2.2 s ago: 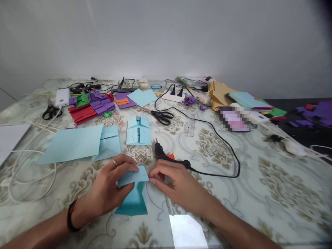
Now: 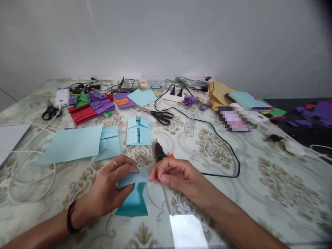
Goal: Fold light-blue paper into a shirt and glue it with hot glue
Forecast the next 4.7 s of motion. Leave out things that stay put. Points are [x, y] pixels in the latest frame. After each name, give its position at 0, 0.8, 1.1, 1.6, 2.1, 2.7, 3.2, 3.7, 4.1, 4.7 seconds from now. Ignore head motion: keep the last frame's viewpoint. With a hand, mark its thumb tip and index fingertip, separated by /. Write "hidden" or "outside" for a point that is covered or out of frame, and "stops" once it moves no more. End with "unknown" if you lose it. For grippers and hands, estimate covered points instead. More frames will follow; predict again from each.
right hand: [160, 177]/[160, 180] [151, 175]/[149, 179] [154, 176]/[155, 180] [153, 169]/[152, 173] [149, 178]/[147, 180] [152, 178]/[154, 182] [155, 172]/[156, 177] [151, 176]/[150, 180] [154, 179]/[156, 184] [150, 174]/[150, 178]

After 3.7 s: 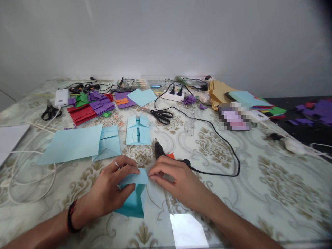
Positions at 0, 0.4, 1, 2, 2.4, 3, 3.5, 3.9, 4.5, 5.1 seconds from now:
right hand: [150, 176]/[150, 179] [154, 178]/[155, 183] [150, 173]/[150, 178] [152, 172]/[155, 180] [163, 161]/[164, 171] [165, 160]/[168, 179] [163, 162]/[166, 173] [168, 155]/[176, 175] [153, 173]/[152, 177] [152, 173]/[150, 174]

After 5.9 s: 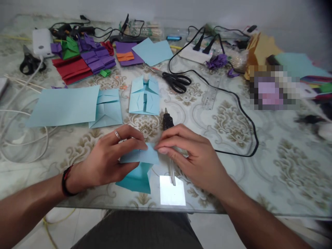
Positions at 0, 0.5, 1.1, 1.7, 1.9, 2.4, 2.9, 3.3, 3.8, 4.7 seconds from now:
right hand: [159, 146]/[156, 151] [166, 153]/[160, 158] [170, 153]/[157, 158] [168, 153]/[154, 159] [166, 154]/[153, 159] [165, 154]/[152, 159] [166, 153]/[153, 159] [168, 152]/[157, 160] [168, 153]/[154, 157] [170, 152]/[158, 159]

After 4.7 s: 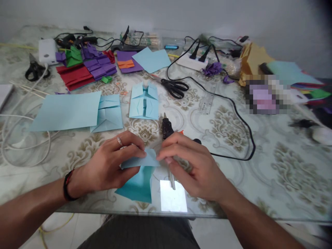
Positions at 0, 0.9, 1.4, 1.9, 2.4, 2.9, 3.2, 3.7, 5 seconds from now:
right hand: [169, 156]/[158, 162] [170, 156]/[159, 165] [168, 156]/[157, 161] [168, 157]/[159, 166] [167, 158]/[153, 161] [158, 162]/[152, 163] [157, 161]/[153, 164] [156, 163]/[159, 167] [160, 156]/[169, 162]

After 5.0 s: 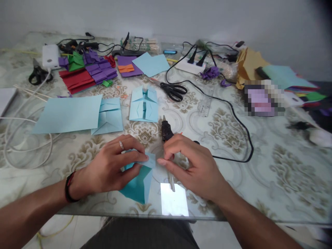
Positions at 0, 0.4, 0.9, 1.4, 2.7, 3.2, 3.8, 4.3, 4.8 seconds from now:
light-blue folded paper piece: [140, 177] [140, 179] [139, 188] [136, 185] [134, 185] [135, 190] [140, 182] [143, 181] [143, 181]
left hand: [139, 160]/[148, 161] [139, 160]/[150, 161] [142, 165]/[152, 168] [142, 165]/[150, 168] [142, 158]/[145, 162] [142, 162]/[145, 167] stops
right hand: [160, 158]/[169, 164] [159, 157]/[171, 164] [158, 160]/[169, 167] [155, 162]/[162, 168] [155, 161]/[164, 167] [154, 160]/[163, 165] [154, 162]/[162, 164] [158, 161]/[162, 165] [160, 161]/[162, 166]

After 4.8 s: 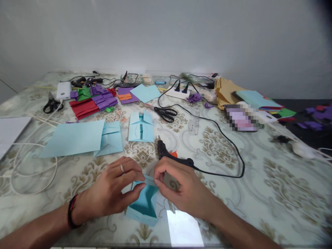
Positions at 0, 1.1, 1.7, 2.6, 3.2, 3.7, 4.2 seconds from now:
light-blue folded paper piece: [142, 200] [142, 200] [143, 198] [151, 186] [148, 186] [147, 185] [148, 188]
left hand: [142, 184]/[145, 184] [144, 179]/[145, 179] [132, 164]/[133, 169] [145, 177]/[132, 190] [141, 174]/[133, 186] [142, 174]/[135, 187] [146, 184]/[144, 190]
right hand: [157, 179]/[159, 184] [151, 186]/[146, 182] [151, 185]/[149, 178] [164, 174]/[154, 180] [152, 177]/[155, 179] unknown

